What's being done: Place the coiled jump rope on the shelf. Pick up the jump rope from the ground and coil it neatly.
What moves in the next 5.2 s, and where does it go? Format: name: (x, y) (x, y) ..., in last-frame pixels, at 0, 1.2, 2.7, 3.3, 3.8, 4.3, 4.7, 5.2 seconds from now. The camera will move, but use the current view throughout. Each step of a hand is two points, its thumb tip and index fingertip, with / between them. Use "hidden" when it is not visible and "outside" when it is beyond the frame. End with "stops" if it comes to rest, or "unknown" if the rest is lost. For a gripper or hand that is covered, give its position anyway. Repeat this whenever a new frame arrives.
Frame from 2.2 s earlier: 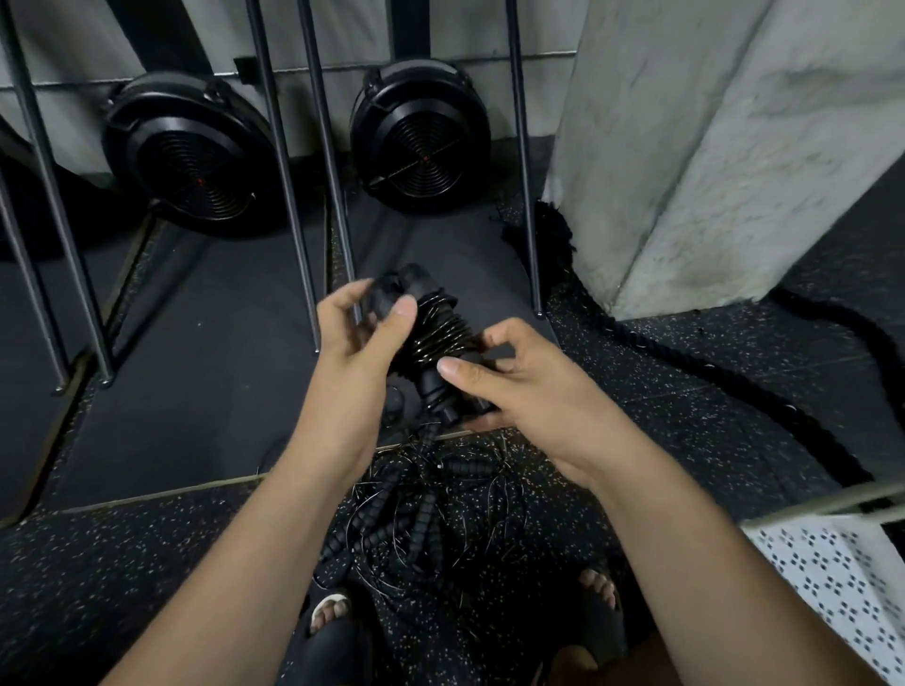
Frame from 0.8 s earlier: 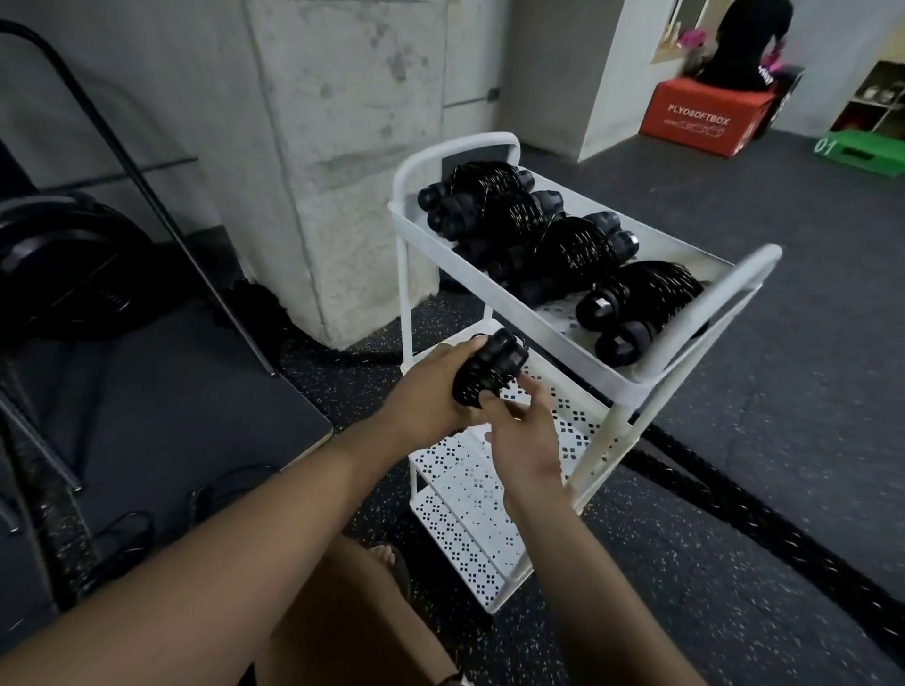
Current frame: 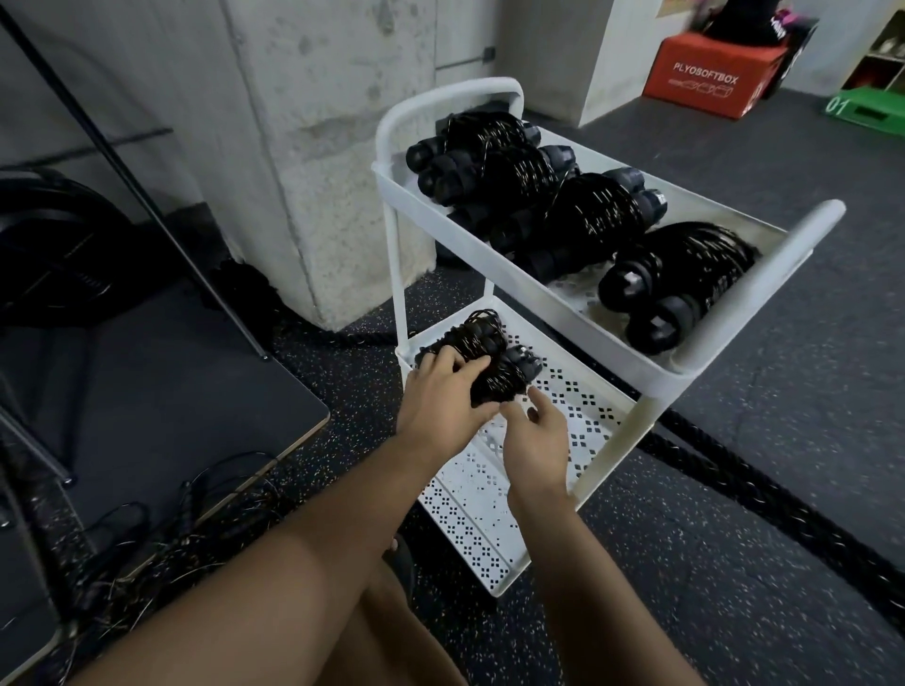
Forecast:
black jump rope with foam handles: hidden hidden (247, 566) (252, 543) (221, 495) (101, 406) outside (12, 506)
left hand: (500, 398)/(485, 350) (219, 573)/(223, 568) (262, 573)/(234, 563) (239, 563)/(216, 538) (253, 558)/(261, 560) (121, 548)/(143, 547) outside outside
right hand: (513, 399)/(533, 381) (288, 525)/(285, 525) (240, 565)/(258, 563) (254, 555)/(255, 539) (202, 506)/(210, 488) (56, 425)/(73, 411) outside outside

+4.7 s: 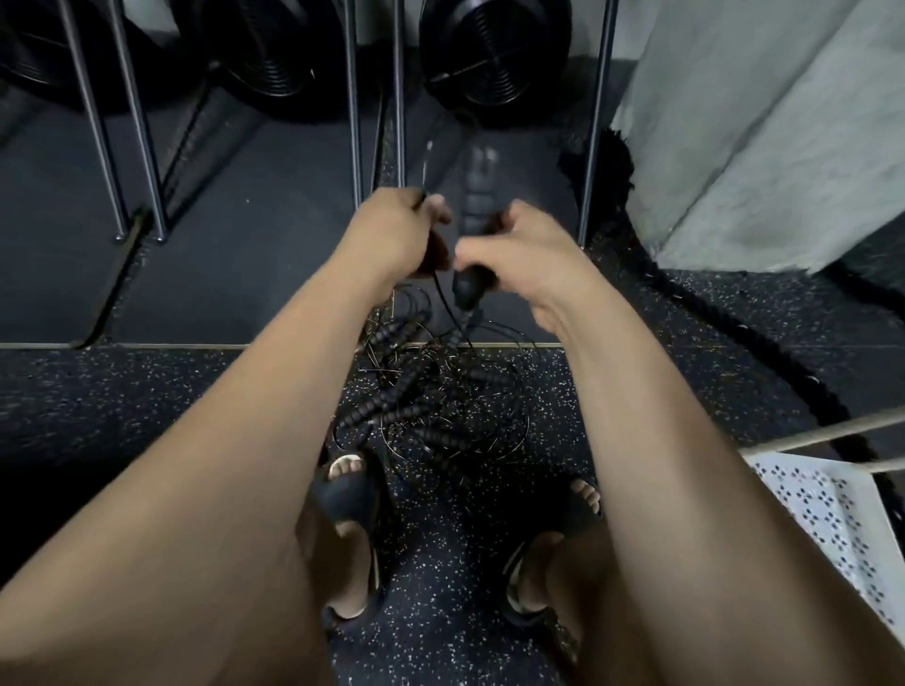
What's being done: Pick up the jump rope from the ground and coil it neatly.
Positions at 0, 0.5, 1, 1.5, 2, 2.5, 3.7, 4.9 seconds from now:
black jump rope with foam handles: (477, 231) (499, 258) (599, 181) (509, 236) (545, 188) (573, 189) (604, 183) (639, 163)
left hand: (433, 197)/(447, 222) (455, 165)/(474, 189) (519, 273)/(512, 285) (446, 171)/(457, 191) (456, 198)/(483, 212) (495, 220)/(503, 226) (511, 248)/(517, 265) (482, 227)/(493, 228)
right hand: (459, 262)/(474, 241) (461, 279)/(461, 278) (560, 157)/(573, 161) (479, 259)/(473, 240) (493, 188)/(494, 187) (530, 196)/(532, 178) (567, 163)/(573, 159) (608, 124)/(616, 130)

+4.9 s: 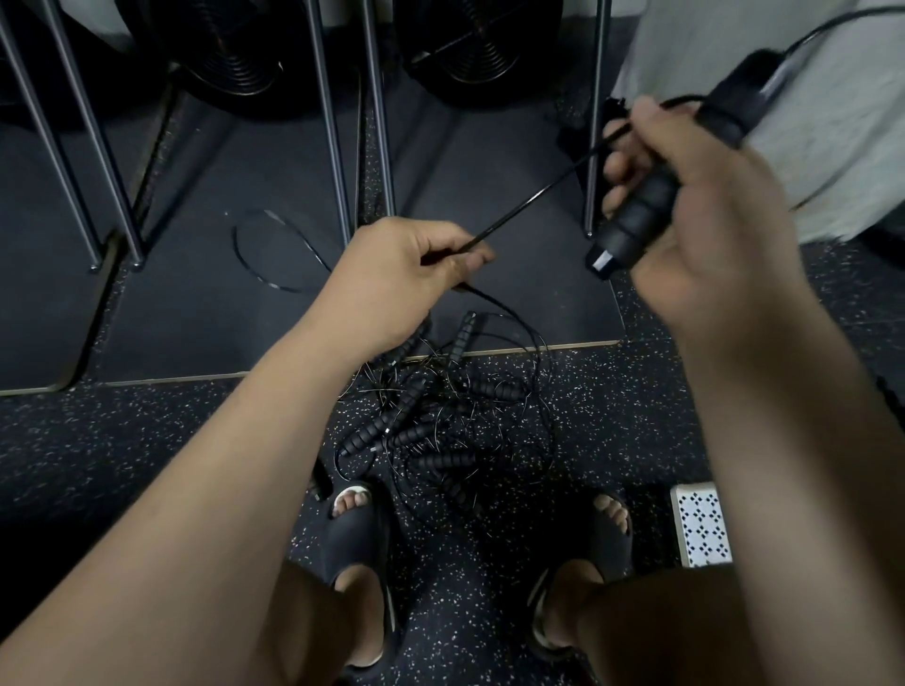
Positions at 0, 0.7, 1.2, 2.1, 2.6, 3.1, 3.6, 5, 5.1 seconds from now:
black jump rope with foam handles: (676, 167) (674, 148) (566, 216) (636, 180) (618, 179) (674, 146) (718, 149) (501, 285) (501, 279)
left hand: (474, 259)/(487, 257) (456, 254)/(481, 248) (477, 233)/(484, 272) (466, 243)/(438, 271) (463, 227)/(466, 251) (489, 296)/(491, 310) (480, 332)/(480, 341) (416, 156)/(447, 207) (406, 160)/(442, 213)
right hand: (632, 118)/(642, 124) (609, 114)/(624, 124) (500, 206)/(512, 201) (582, 137)/(589, 145) (557, 161)/(561, 164) (619, 108)/(626, 117) (685, 95)/(688, 102) (441, 288)/(448, 281) (447, 285)/(451, 277)

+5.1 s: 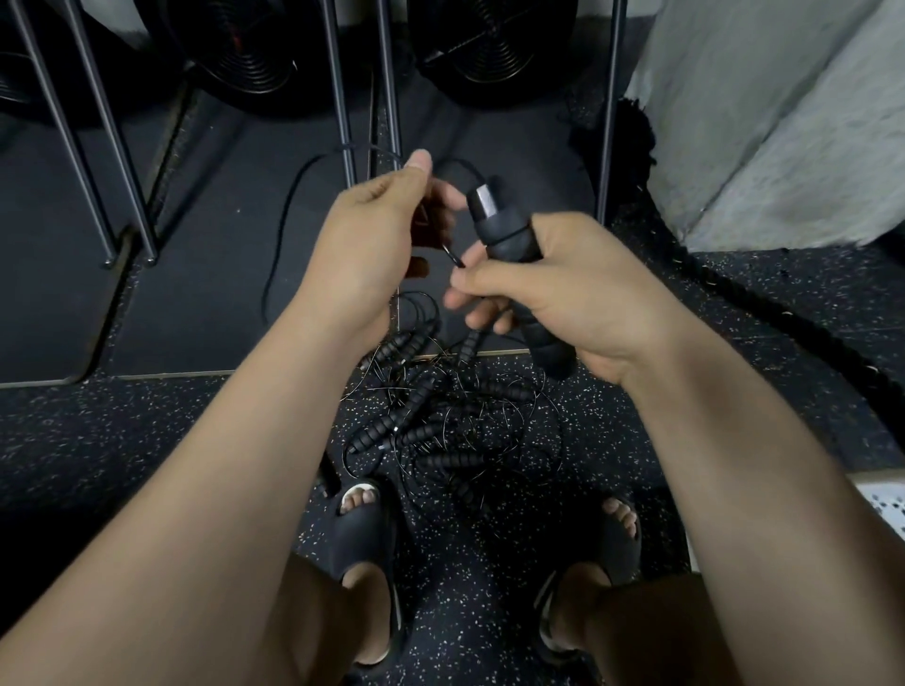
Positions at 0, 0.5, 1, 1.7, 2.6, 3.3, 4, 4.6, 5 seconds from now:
black jump rope with foam handles: (519, 277) (669, 178) (572, 257) (625, 185) (527, 286) (673, 180) (551, 272) (555, 249) (633, 195)
left hand: (426, 157)/(461, 210) (543, 275)/(551, 302) (467, 194)/(488, 218) (527, 298)/(553, 299) (437, 186)/(445, 216) (522, 253)/(538, 309) (461, 184)/(476, 220) (449, 172)/(454, 220) (530, 271)/(538, 298)
right hand: (465, 283)/(469, 274) (620, 132)/(633, 143) (510, 231)/(504, 231) (561, 149)/(586, 152) (484, 302)/(491, 292) (634, 123)/(639, 128) (498, 283)/(488, 262) (488, 249)/(488, 228) (582, 153)/(594, 153)

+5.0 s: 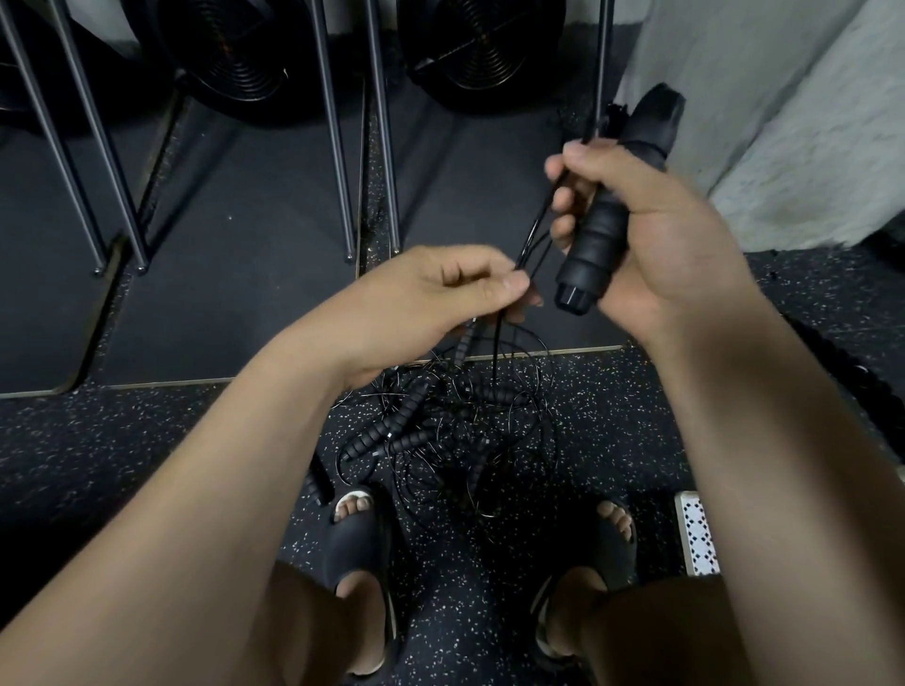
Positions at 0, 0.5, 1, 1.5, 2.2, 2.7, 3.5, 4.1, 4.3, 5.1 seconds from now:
black jump rope with foam handles: (615, 201) (520, 302) (511, 281) (633, 190) (505, 286) (501, 272) (606, 194) (514, 281) (489, 295) (509, 273)
left hand: (515, 277)/(524, 304) (445, 195)/(466, 214) (388, 170)/(396, 208) (495, 273)/(501, 313) (411, 167)/(436, 199) (419, 161)/(443, 178) (490, 282)/(503, 317) (430, 202)/(441, 221) (410, 181)/(420, 204) (494, 198)/(478, 244)
right hand: (565, 160)/(576, 159) (476, 324)/(473, 309) (450, 302)/(457, 283) (588, 138)/(594, 145) (449, 295)/(449, 270) (451, 281)/(459, 265) (552, 147)/(557, 148) (469, 287)/(466, 266) (454, 287)/(457, 266) (526, 180)/(524, 201)

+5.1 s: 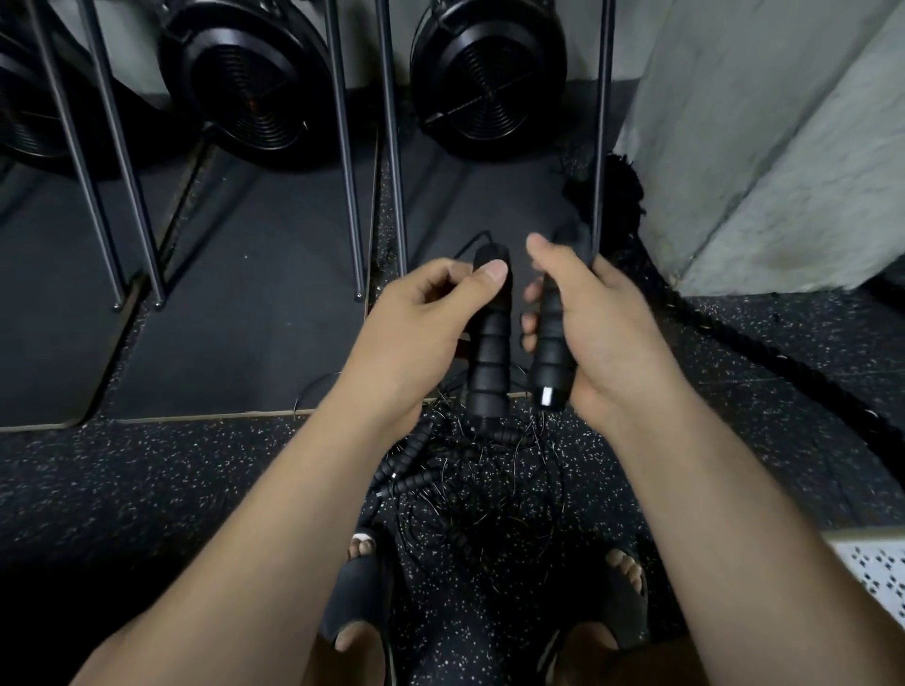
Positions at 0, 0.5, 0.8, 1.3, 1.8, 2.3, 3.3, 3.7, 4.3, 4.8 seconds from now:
black jump rope with foam handles: (518, 332) (497, 322) (497, 319) (474, 295) (437, 323) (508, 272) (487, 410) (477, 416) (541, 265) (518, 332)
left hand: (503, 265)/(488, 304) (475, 252)/(489, 264) (473, 255)/(487, 263) (449, 226)/(451, 249) (381, 199)/(401, 242) (480, 314)/(484, 347) (501, 310)/(481, 333) (497, 286)/(499, 331) (494, 314)/(482, 352) (478, 305)/(434, 354)
right hand: (533, 248)/(531, 264) (516, 270)/(496, 263) (516, 263)/(516, 255) (433, 348)/(470, 236) (445, 412)/(424, 342) (482, 331)/(489, 276) (535, 469)/(499, 421) (529, 496)/(455, 419) (517, 316)/(538, 272) (534, 387)/(534, 334)

